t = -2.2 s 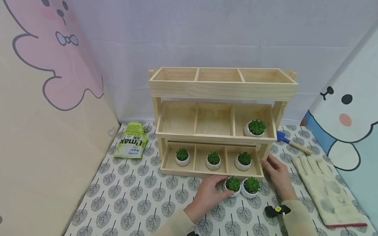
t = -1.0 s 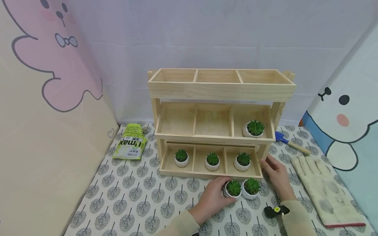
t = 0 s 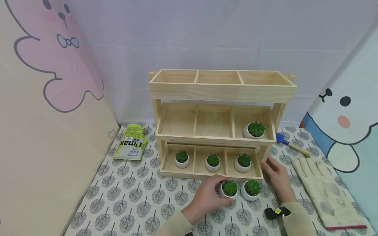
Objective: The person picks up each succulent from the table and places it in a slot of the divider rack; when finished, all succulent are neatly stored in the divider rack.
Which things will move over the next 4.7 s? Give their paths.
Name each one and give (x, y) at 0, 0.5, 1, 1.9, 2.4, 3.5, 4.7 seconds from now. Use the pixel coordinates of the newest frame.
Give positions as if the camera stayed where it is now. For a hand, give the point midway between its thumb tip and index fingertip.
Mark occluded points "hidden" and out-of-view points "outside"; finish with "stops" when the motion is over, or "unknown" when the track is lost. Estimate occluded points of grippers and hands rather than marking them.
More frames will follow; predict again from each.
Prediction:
succulent in white pot: (229, 189) (223, 180) (222, 167) (214, 135) (214, 123) (216, 124) (215, 129)
left hand: (231, 190) (225, 181) (222, 168) (216, 136) (214, 124) (217, 123) (211, 136)

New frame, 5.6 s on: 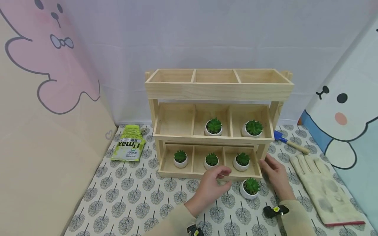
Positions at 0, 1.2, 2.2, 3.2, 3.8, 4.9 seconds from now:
succulent in white pot: (250, 188) (255, 191) (255, 193) (226, 176) (204, 152) (179, 121)
left hand: (231, 177) (258, 191) (256, 193) (227, 178) (203, 152) (178, 120)

